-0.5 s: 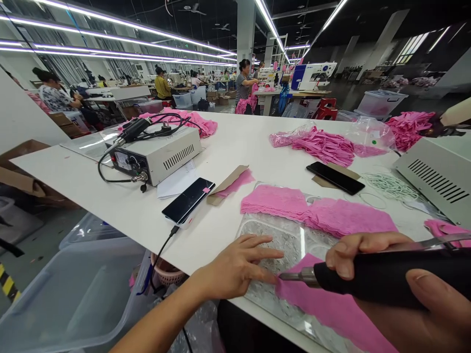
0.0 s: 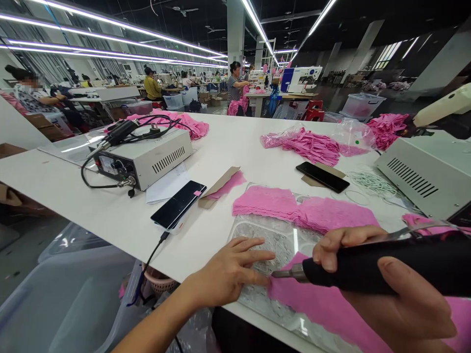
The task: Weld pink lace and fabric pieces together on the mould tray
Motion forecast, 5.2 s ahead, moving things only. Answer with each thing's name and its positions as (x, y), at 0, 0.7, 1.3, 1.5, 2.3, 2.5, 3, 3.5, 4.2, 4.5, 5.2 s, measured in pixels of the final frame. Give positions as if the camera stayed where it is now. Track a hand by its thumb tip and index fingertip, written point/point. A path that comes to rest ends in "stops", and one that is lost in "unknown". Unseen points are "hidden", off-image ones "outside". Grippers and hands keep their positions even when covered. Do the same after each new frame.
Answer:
black handheld ultrasonic welding gun: (379, 267) (452, 248) (433, 241) (432, 247) (406, 256) (407, 256) outside outside outside outside outside
left hand: (239, 271)/(268, 286) (289, 294)/(302, 283) (292, 301)/(300, 285) (276, 306)/(292, 289) (264, 313)/(280, 299) (263, 313)/(280, 298) (267, 283)/(284, 282) (286, 279)/(305, 269) stops
right hand: (390, 255)/(360, 246) (438, 232)/(403, 227) (417, 228)/(395, 225) (428, 234)/(400, 230) (411, 243)/(386, 239) (399, 241)/(382, 240) outside/(462, 237) outside/(446, 234) outside/(468, 236) outside outside

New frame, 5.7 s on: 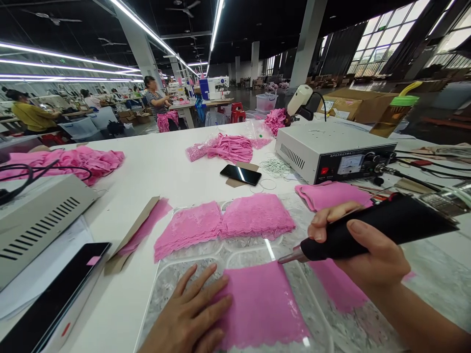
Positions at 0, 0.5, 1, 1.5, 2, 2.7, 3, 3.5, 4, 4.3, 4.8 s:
black handheld ultrasonic welding gun: (368, 228) (384, 235) (390, 237) (403, 256) (450, 231) (410, 198) (400, 197) (417, 192) (426, 188) (419, 191) (408, 194)
left hand: (218, 326)/(233, 298) (218, 324)/(233, 303) (215, 324)/(234, 303) (214, 329)/(234, 305) (217, 321)/(231, 292) (375, 333)/(341, 296) (370, 335)/(338, 296) (371, 307)/(333, 268) (358, 312)/(323, 269) (363, 307)/(328, 268) (360, 303)/(329, 267)
right hand: (346, 219)/(334, 222) (372, 227)/(354, 229) (379, 230)/(358, 232) (400, 247)/(371, 245) (460, 215)/(413, 216) (392, 191)/(372, 195) (385, 191)/(366, 194) (418, 183)/(386, 189) (425, 177)/(395, 185) (407, 188)/(382, 190) (390, 193)/(372, 195)

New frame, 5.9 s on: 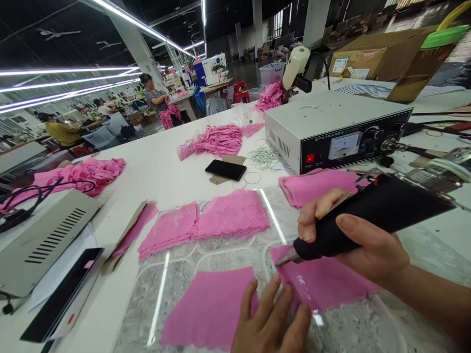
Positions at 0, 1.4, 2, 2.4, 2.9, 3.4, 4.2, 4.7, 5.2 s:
black handheld ultrasonic welding gun: (361, 219) (438, 195) (469, 181) (448, 195) outside outside outside outside outside
left hand: (310, 345)/(303, 309) (294, 288)/(286, 261) (295, 287)/(284, 262) (297, 292)/(285, 263) (330, 274)/(322, 247) (335, 271)/(334, 248) (352, 291)/(338, 251) (350, 296)/(339, 254) (355, 299)/(340, 255)
right hand: (341, 216)/(327, 216) (408, 188)/(388, 188) (446, 174)/(420, 175) (433, 176)/(420, 175) outside/(456, 168) (463, 165)/(438, 164) (455, 166)/(434, 166) (449, 172)/(431, 170) (451, 169)/(432, 175)

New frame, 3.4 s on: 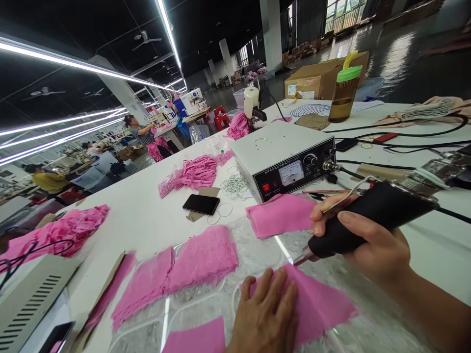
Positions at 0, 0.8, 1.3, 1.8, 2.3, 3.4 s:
black handheld ultrasonic welding gun: (366, 218) (361, 219) (359, 220) (356, 224) (347, 233) (307, 252)
left hand: (295, 311)/(295, 283) (313, 332)/(300, 285) (317, 336)/(303, 288) (319, 340)/(303, 289) outside/(273, 302) outside/(263, 310)
right hand: (341, 214)/(330, 211) (336, 214)/(327, 212) (336, 218)/(328, 215) (332, 220)/(327, 221) (335, 224)/(326, 223) (299, 242)/(293, 241)

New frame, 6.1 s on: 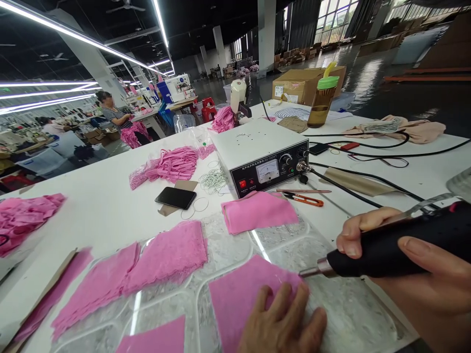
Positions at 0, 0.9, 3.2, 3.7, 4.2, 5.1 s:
black handheld ultrasonic welding gun: hidden (398, 243) hidden (342, 249) (344, 247) (366, 234)
left hand: (321, 331)/(318, 307) (318, 328)/(321, 310) (328, 334)/(325, 316) (324, 332)/(324, 315) (326, 334)/(324, 313) (321, 324)/(306, 312)

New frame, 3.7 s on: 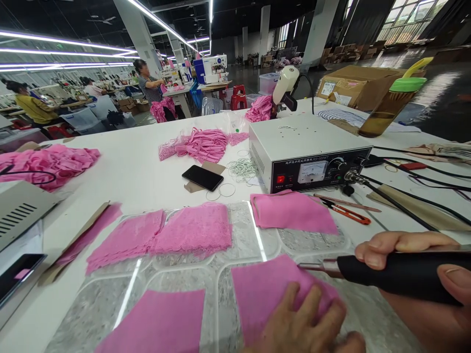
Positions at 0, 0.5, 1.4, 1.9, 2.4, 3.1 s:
black handheld ultrasonic welding gun: (403, 275) (409, 273) (432, 266) (389, 290) (329, 324) hidden
pink lace and fabric piece: (274, 296) (274, 296) (274, 296) (265, 284) (187, 338) outside
left hand: (353, 350)/(355, 334) (350, 352)/(352, 331) (353, 342)/(336, 324) (325, 293)/(323, 283) (143, 304)/(139, 307) outside
right hand: (444, 264)/(400, 253) (447, 264)/(415, 255) outside/(469, 249) unknown

